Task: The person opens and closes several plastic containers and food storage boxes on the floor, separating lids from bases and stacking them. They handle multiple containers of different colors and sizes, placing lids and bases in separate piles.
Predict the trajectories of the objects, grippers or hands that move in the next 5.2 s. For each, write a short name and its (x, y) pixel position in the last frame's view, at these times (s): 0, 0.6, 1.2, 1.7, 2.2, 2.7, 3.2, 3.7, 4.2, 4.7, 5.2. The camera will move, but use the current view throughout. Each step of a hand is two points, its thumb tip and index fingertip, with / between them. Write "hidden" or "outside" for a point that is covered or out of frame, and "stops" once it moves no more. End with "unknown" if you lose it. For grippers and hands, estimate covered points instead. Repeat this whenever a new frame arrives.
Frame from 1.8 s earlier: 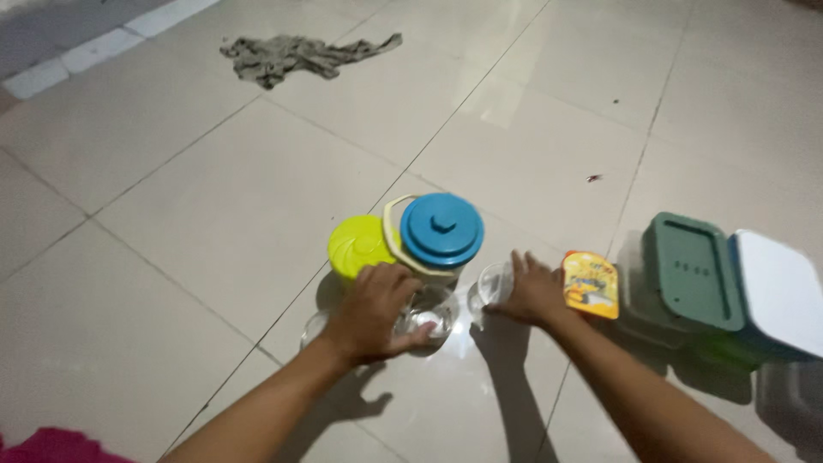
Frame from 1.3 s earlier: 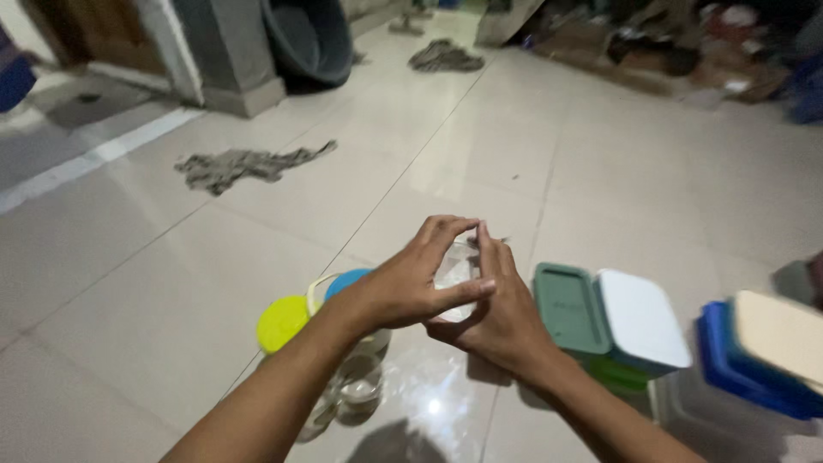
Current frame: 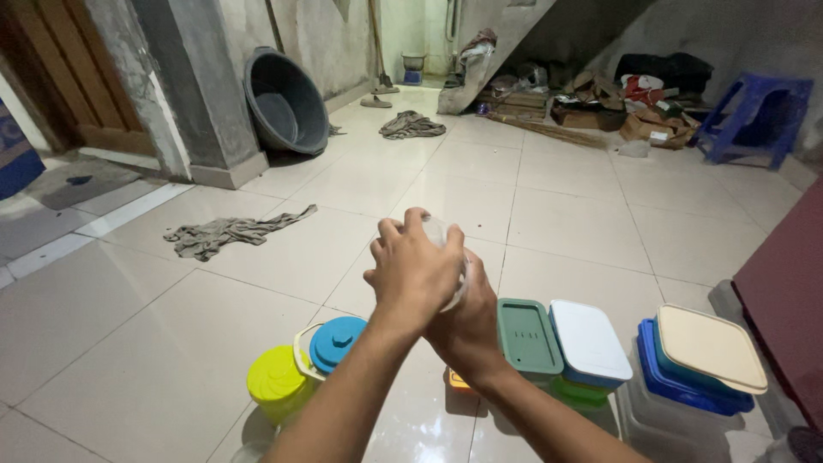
clear round plastic tub: (450, 273) (445, 277) (483, 231) (423, 345) (409, 403) (397, 423) (343, 438) (288, 453) (298, 436) stops
clear round lid: (437, 255) (432, 249) (385, 190) (360, 390) outside outside outside outside stops
blue round lid: (338, 342) (338, 342) (338, 342) (338, 342) (338, 342) (338, 342) (338, 342) (338, 342) (338, 342) (383, 340) (409, 353)
cream jug with handle: (318, 367) (318, 367) (318, 367) (318, 367) (318, 367) (318, 367) (318, 367) (318, 367) (318, 367) (378, 392) (400, 394)
left hand: (456, 234)/(418, 215) (463, 227)/(407, 208) (360, 169)/(339, 170) (349, 384)/(346, 371) outside outside outside outside/(262, 456) (312, 412)/(292, 390) (396, 350)/(389, 328) (417, 395)/(400, 326)
right hand: (399, 301)/(446, 247) (395, 307)/(453, 227) (443, 243)/(516, 202) (407, 375)/(443, 318) (399, 431)/(426, 373) (395, 458)/(413, 390) outside/(358, 399) outside/(326, 393) (329, 378)/(362, 321) (377, 388)/(401, 325) (419, 428)/(437, 359)

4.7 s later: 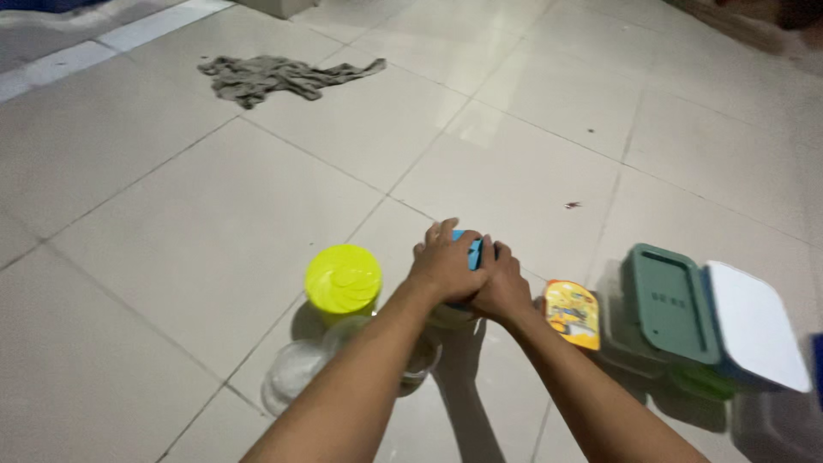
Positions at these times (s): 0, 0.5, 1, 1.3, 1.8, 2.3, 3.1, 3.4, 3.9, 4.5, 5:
blue round lid: (468, 251) (486, 271) (574, 212) (680, 194) (796, 208) (809, 225) (792, 189) outside outside (445, 138) (396, 309)
cream jug with handle: (454, 309) (466, 316) (565, 282) (631, 290) (673, 316) (646, 315) (677, 321) (715, 292) (779, 153) (624, 195) (477, 247)
left hand: (484, 267)/(476, 237) (497, 321)/(484, 235) (576, 291)/(595, 150) (746, 305)/(718, 96) outside outside outside outside unknown
right hand: (450, 302)/(489, 236) (491, 353)/(522, 283) (579, 311)/(615, 178) (653, 319)/(713, 170) outside/(804, 136) outside/(675, 221) outside/(752, 159) (804, 351)/outside (744, 257)/outside (612, 241)/(689, 175) (454, 287)/(514, 230)

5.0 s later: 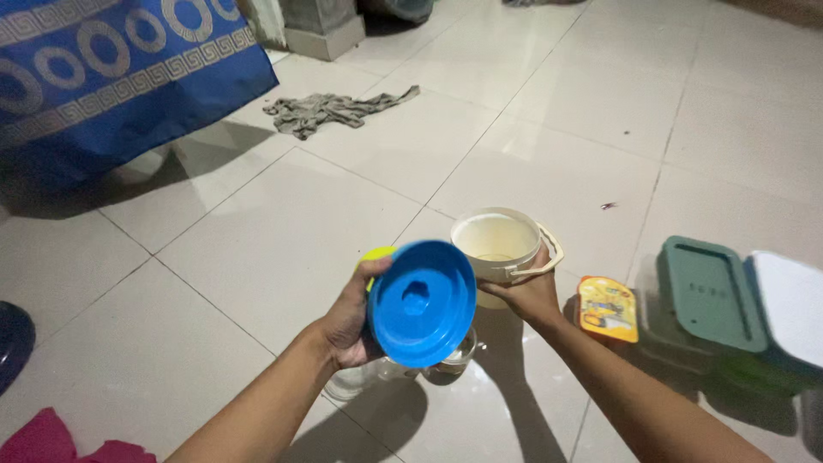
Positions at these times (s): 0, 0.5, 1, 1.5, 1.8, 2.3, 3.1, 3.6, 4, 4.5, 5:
blue round lid: (422, 302) (409, 215) (416, 226) (416, 241) (416, 257) stops
cream jug with handle: (496, 250) (487, 270) (476, 269) (476, 269) (472, 262) (489, 278) stops
yellow swirl lid: (379, 257) (379, 257) (379, 257) (379, 257) (379, 257) (376, 248) (711, 91) outside outside outside outside
yellow-green canister: (399, 307) (399, 307) (399, 307) (399, 307) (399, 307) (374, 289) (646, 228) (778, 284) outside outside (810, 248)
left hand: (384, 257)/(432, 279) (378, 211)/(390, 227) (395, 226)/(385, 211) (399, 243)/(396, 242) (409, 248)/(387, 242) (404, 280)/(364, 226) (701, 203)/(710, 51) outside outside outside outside
right hand: (475, 284)/(527, 231) (463, 303)/(505, 260) (497, 320)/(531, 296) (502, 288)/(520, 281) (486, 280)/(516, 256) (448, 272)/(455, 238) (596, 252)/(620, 122) (762, 309)/(748, 107) (712, 235)/outside (739, 176)/outside (744, 262)/(784, 80)

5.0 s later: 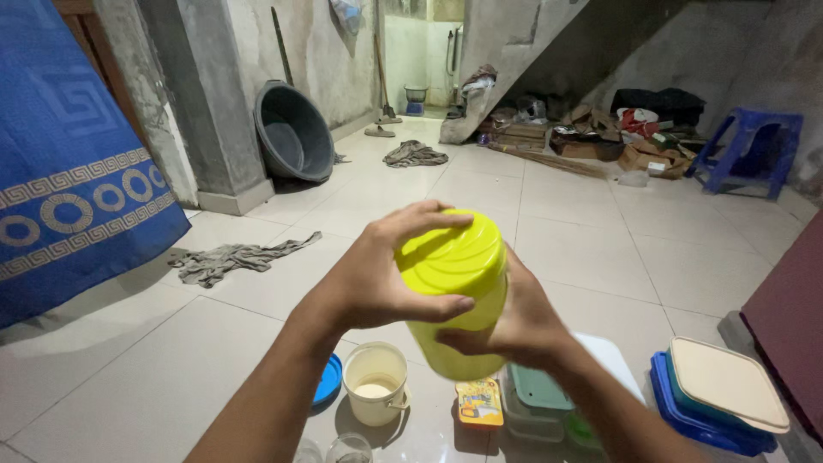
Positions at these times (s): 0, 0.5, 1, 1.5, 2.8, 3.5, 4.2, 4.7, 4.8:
yellow swirl lid: (450, 253) (441, 260) (439, 260) (437, 258) (409, 188) (410, 238) (310, 210) (298, 292) (280, 305)
yellow-green canister: (463, 329) (456, 340) (459, 342) (461, 345) (448, 246) (445, 286) (499, 210) (397, 282) (366, 294)
left hand: (467, 310)/(469, 225) (448, 315)/(456, 228) (441, 319)/(459, 228) (440, 317)/(460, 232) (468, 204)/(376, 161) (448, 280)/(402, 189) (232, 177)/(330, 156) (264, 252)/(312, 245) (255, 269)/(290, 261)
right hand: (445, 341)/(455, 245) (448, 346)/(450, 251) (455, 350)/(438, 250) (474, 345)/(435, 261) (415, 249)/(478, 190) (420, 318)/(451, 212) (440, 254)/(535, 185) (389, 292)/(448, 220) (364, 311)/(414, 236)

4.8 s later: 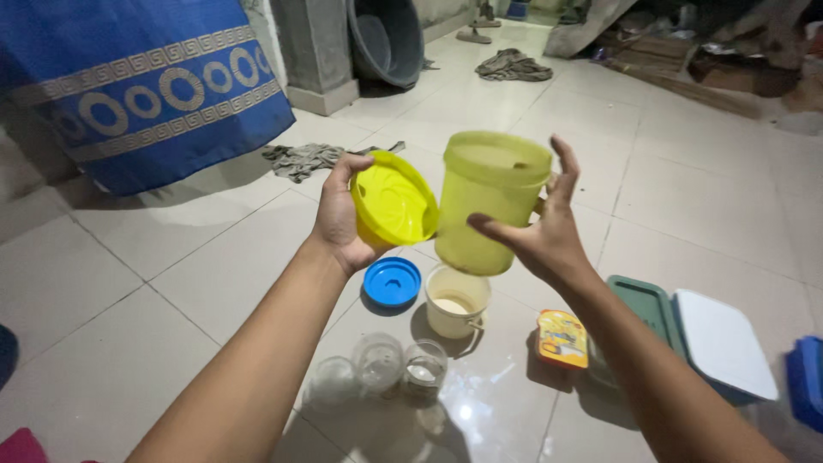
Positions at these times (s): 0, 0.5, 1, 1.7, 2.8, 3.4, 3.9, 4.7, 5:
yellow swirl lid: (393, 198) (365, 250) (365, 309) (349, 335) hidden (347, 330) stops
yellow-green canister: (489, 202) (441, 231) (438, 285) (438, 297) (448, 299) stops
orange lid with cartoon print: (563, 338) (563, 338) (563, 338) (563, 338) (563, 338) (563, 338) (563, 338) (559, 347) (562, 316)
orange bread-shaped box: (549, 355) (549, 355) (549, 355) (549, 355) (549, 355) (549, 355) (549, 355) (556, 367) (556, 339)
left hand: (367, 156)/(402, 155) (340, 245)/(351, 246) (351, 317)/(348, 306) (331, 335)/(324, 337) (624, 72)/(627, 38) (765, 157)/(764, 137) (666, 236)/(658, 220) (549, 375)/(554, 311) (550, 352)/(546, 281)
right hand: (477, 222)/(549, 145) (429, 259)/(476, 217) (431, 308)/(465, 290) (440, 324)/(455, 292) (663, 155)/(743, 66) (822, 235)/outside (675, 278)/(735, 225) (574, 310)/(596, 269) (574, 306)/(592, 271)

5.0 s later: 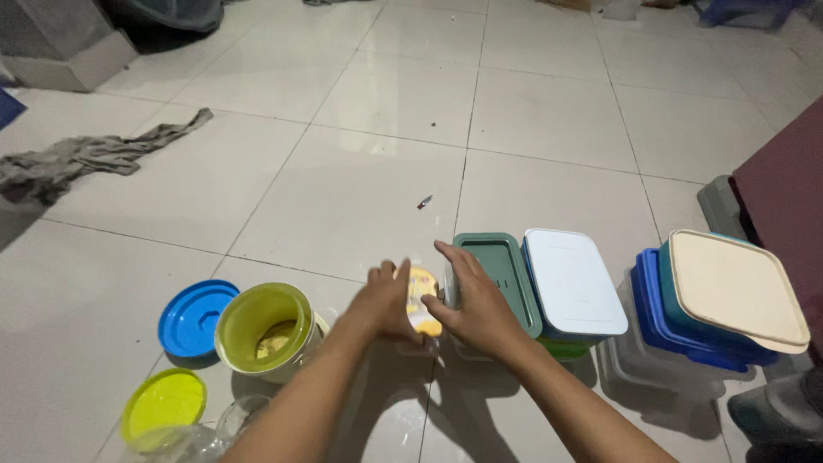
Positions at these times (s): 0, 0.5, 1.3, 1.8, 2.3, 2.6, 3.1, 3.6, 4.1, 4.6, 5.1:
orange lid with cartoon print: (423, 301) (440, 258) hidden hidden (349, 365) (366, 442) (378, 424) (364, 429) stops
orange bread-shaped box: (424, 329) (491, 265) (475, 242) (679, 215) (461, 242) (421, 309) (422, 392) (468, 420) (464, 453) stops
small clear lidded box: hidden (416, 345) (416, 345) (416, 345) (416, 345) (416, 345) (416, 345) (426, 333) (412, 306) (442, 217) (474, 278)
left hand: (420, 347)/(401, 259) (426, 348)/(436, 100) (318, 107)/(225, 51) (128, 45)/(178, 16) (329, 262)/(332, 257) (358, 388)/(368, 377) (363, 374)/(367, 372) (438, 335)/(405, 303) (443, 333)/(394, 281) (484, 231)/(404, 140) unknown
right hand: (425, 297)/(438, 244) (525, 152)/(397, 158) (648, 108)/(433, 104) (652, 123)/(540, 59) (502, 175)/(493, 176) (449, 268)/(448, 267) (443, 347)/(438, 346) (494, 393)/(494, 394) (466, 385)/(467, 382) (500, 190)/(438, 174) (663, 134)/(494, 54)

